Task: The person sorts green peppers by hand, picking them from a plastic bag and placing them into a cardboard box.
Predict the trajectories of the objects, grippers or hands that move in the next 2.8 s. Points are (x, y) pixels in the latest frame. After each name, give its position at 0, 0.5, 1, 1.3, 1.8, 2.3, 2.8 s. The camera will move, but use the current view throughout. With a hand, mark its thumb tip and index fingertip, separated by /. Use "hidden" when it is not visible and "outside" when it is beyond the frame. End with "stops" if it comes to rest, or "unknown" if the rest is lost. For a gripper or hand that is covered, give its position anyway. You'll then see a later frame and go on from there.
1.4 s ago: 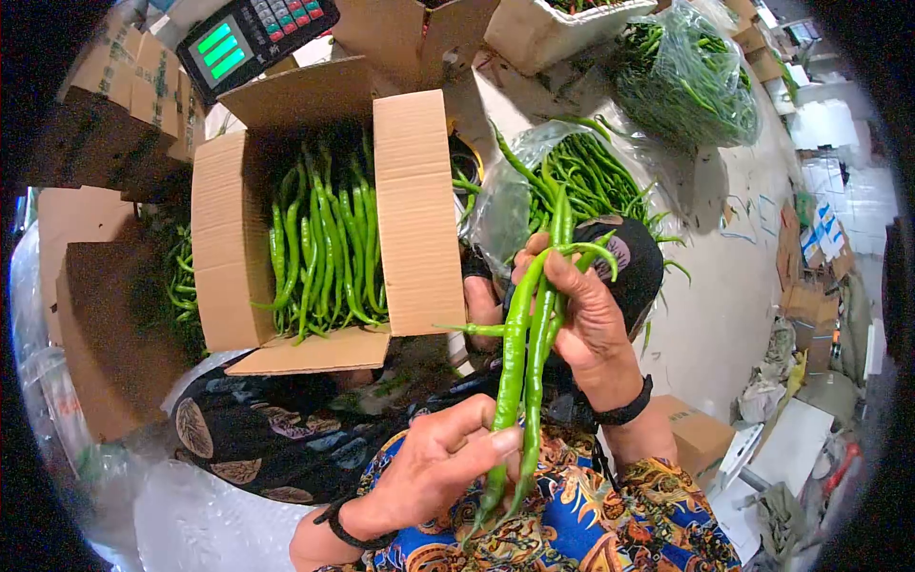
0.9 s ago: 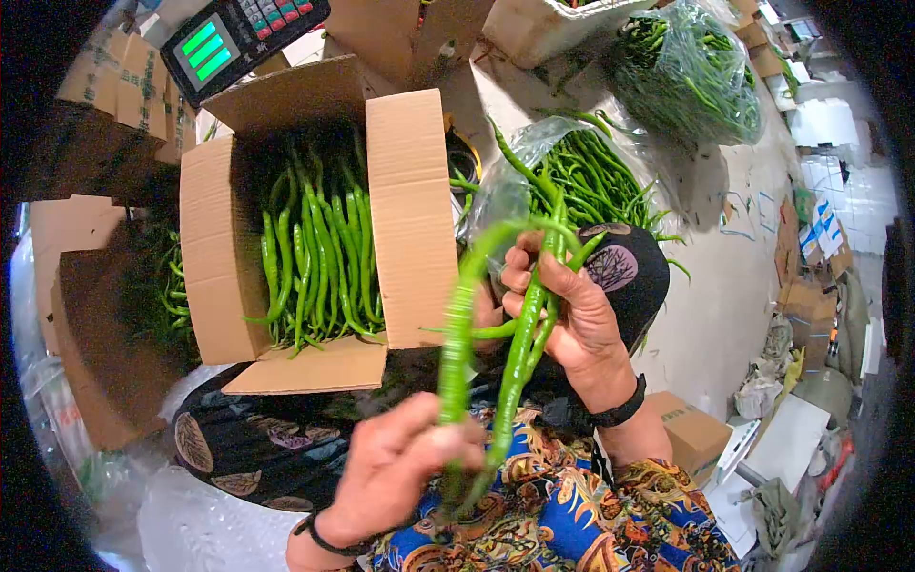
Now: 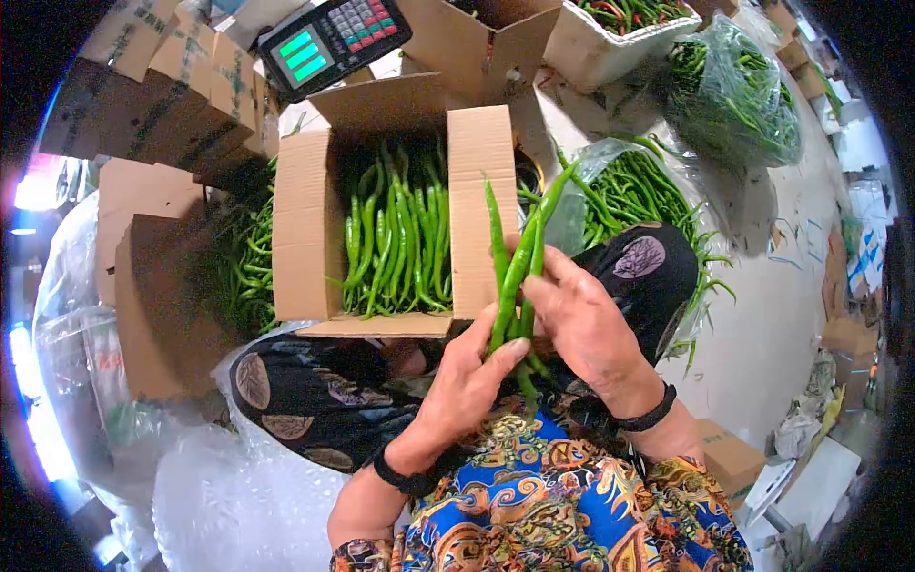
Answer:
bunch of long green peppers: (515, 279) (511, 295) (505, 261) (382, 209) (358, 220) (346, 208) (345, 239)
left hand: (522, 344)/(519, 302) (517, 333)/(533, 321) (507, 342)/(523, 326) (407, 289)/(395, 263) (364, 264)/(345, 236) (362, 248)/(354, 221) (335, 271)/(340, 236)
right hand: (530, 275)/(503, 249) (529, 273)/(504, 260) (515, 226)/(497, 200) (370, 157)/(366, 157) (345, 182)/(349, 182) (360, 201)/(374, 177) (376, 203)/(373, 164)

